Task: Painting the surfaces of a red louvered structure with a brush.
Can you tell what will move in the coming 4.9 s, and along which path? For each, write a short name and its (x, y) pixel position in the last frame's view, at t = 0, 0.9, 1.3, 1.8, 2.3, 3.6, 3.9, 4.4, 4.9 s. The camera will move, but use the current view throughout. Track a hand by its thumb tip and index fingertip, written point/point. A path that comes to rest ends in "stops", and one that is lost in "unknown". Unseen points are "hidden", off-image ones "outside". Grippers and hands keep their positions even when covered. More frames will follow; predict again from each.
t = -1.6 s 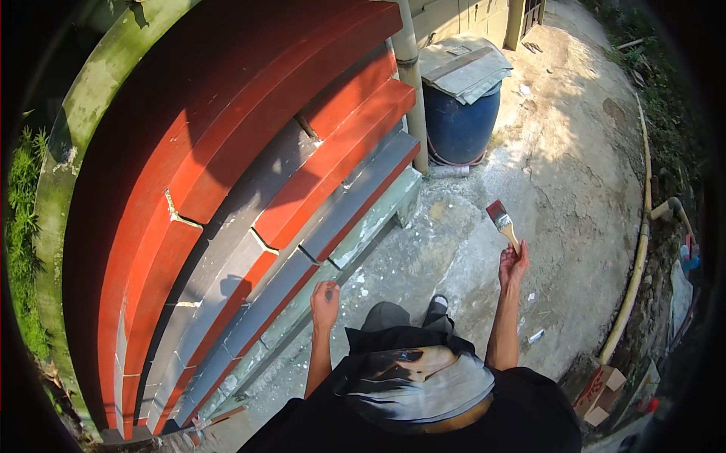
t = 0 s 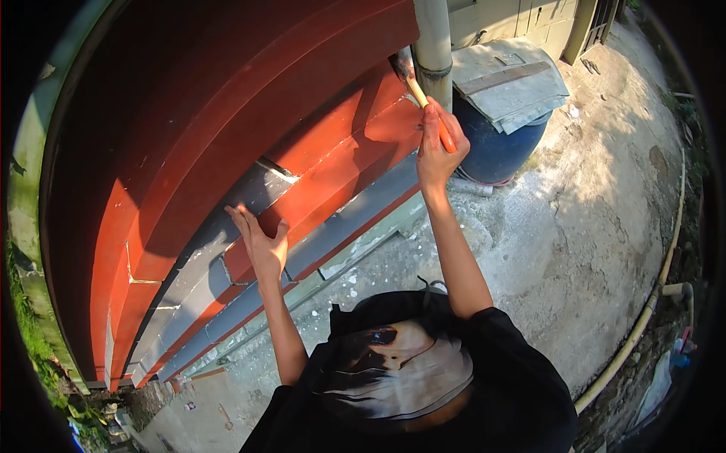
paintbrush with yellow and orange handle: (421, 96) (425, 86) (401, 102) (337, 138) (434, 76) (397, 108) (354, 138) (353, 135) (296, 185)
right hand: (428, 109)/(428, 102) (423, 112)/(427, 99) (403, 118)/(408, 103) (339, 145)/(339, 126) (429, 86)/(432, 73) (408, 129)/(404, 113) (367, 161)/(364, 141) (358, 150)/(359, 132) (309, 194)/(303, 179)

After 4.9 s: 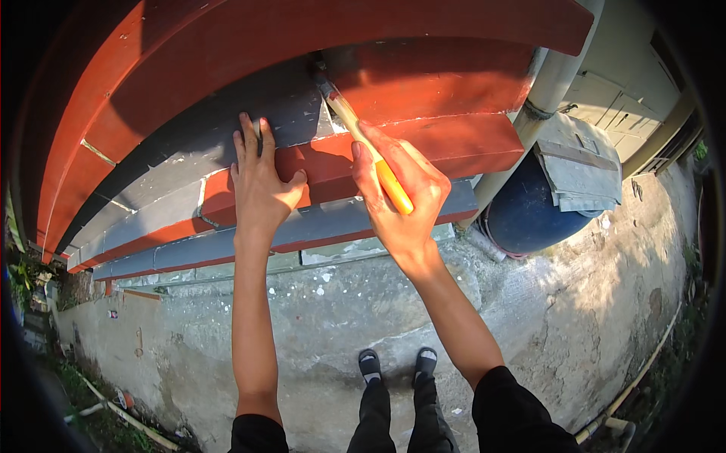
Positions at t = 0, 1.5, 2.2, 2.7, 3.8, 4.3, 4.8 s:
paintbrush with yellow and orange handle: (353, 125) (506, 113) (383, 121) (422, 146) (448, 104) (475, 93) (356, 108)
right hand: (362, 146)/(367, 122) (486, 139)/(500, 120) (392, 149)/(401, 121) (465, 124)/(446, 133) (451, 119)/(453, 103) (473, 104)/(484, 86) (357, 119)/(363, 90)

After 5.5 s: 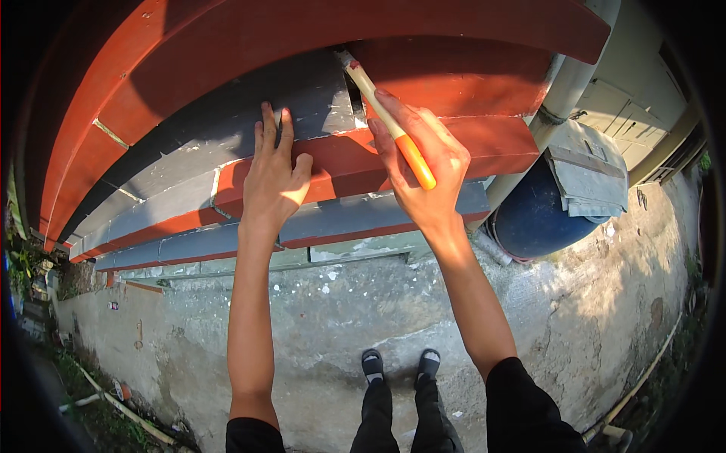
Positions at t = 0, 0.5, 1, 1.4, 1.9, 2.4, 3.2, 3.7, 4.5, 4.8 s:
paintbrush with yellow and orange handle: (377, 104) (445, 97) (491, 104) (477, 99) (483, 105) (411, 119) (526, 139) (555, 149) (435, 148) (566, 136)
right hand: (394, 119)/(399, 88) (443, 110)/(461, 82) (473, 127)/(489, 104) (469, 128)/(477, 100) (476, 130)/(486, 103) (417, 146)/(420, 116) (514, 159)/(521, 144) (541, 162)/(546, 150) (454, 165)/(464, 147) (571, 152)/(576, 144)

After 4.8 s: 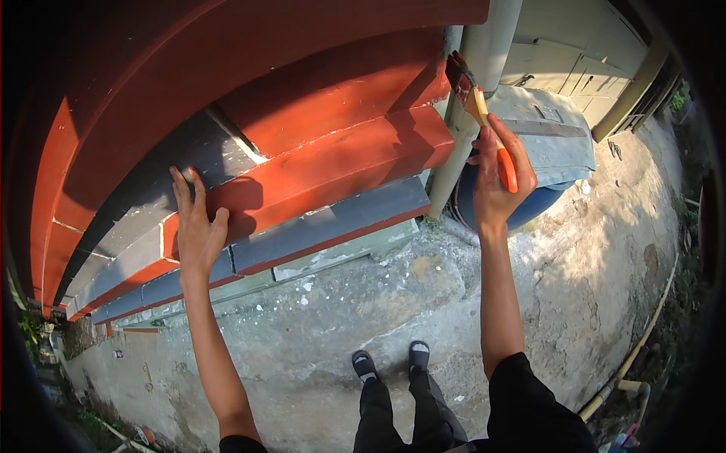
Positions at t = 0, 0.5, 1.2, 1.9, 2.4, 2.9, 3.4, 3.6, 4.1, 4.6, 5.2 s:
paintbrush with yellow and orange handle: (480, 113) (423, 107) (416, 82) (501, 71) (238, 148) (468, 69) (451, 90) (421, 77) (354, 92) (364, 86) (265, 154)
right hand: (488, 131)/(495, 119) (422, 124)/(430, 106) (403, 95)/(414, 71) (505, 77)/(502, 66) (254, 158)/(239, 137) (481, 80)/(484, 63) (446, 106)/(449, 86) (417, 90)/(422, 71) (344, 113)/(344, 91) (350, 114)/(338, 99) (287, 170)/(276, 160)

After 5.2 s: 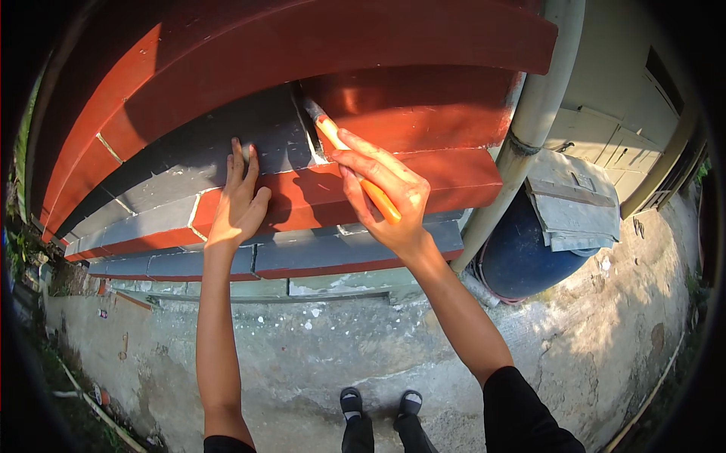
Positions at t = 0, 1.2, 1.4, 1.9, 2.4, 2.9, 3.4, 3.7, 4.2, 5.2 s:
paintbrush with yellow and orange handle: (343, 147) (383, 382) (378, 374) (324, 360) (184, 314) (170, 302) (134, 313) (107, 293) (102, 285) (114, 285)
left hand: (262, 190)/(254, 145) (278, 448)/(281, 449) outside outside (194, 439)/(200, 441) (132, 393)/(137, 396) (130, 378)/(133, 381) (128, 383)/(131, 387) (89, 340)/(90, 342) (113, 287)/(113, 291)
right hand: (358, 170)/(353, 155) (374, 377)/(373, 370) (370, 381)/(372, 378) (319, 365)/(327, 359) (181, 317)/(184, 314) (170, 308)/(171, 305) (133, 295)/(136, 295) (105, 292)/(108, 292) (101, 288)/(102, 285) (112, 293)/(111, 288)

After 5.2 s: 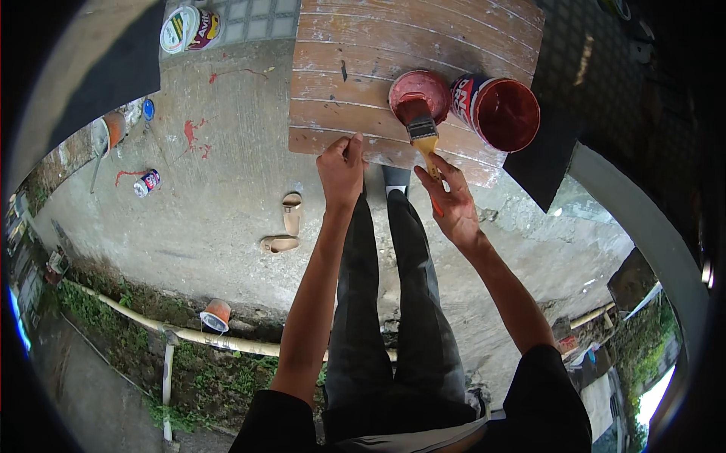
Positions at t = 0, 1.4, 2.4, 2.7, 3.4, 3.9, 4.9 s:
paintbrush with yellow and orange handle: (427, 147) (426, 135) (443, 135) (441, 131) (440, 133) (434, 135) (433, 126)
left hand: (359, 137)/(360, 150) (393, 116)/(391, 115) (398, 123)/(393, 118) (399, 123)/(393, 118) (399, 123)/(393, 118) (396, 121)/(392, 115) (396, 118)/(392, 111)
right hand: (429, 189)/(416, 171) (433, 178)/(418, 156) (455, 156)/(455, 146) (458, 147)/(454, 139) (459, 149)/(455, 140) (447, 167)/(441, 142) (445, 163)/(429, 141)

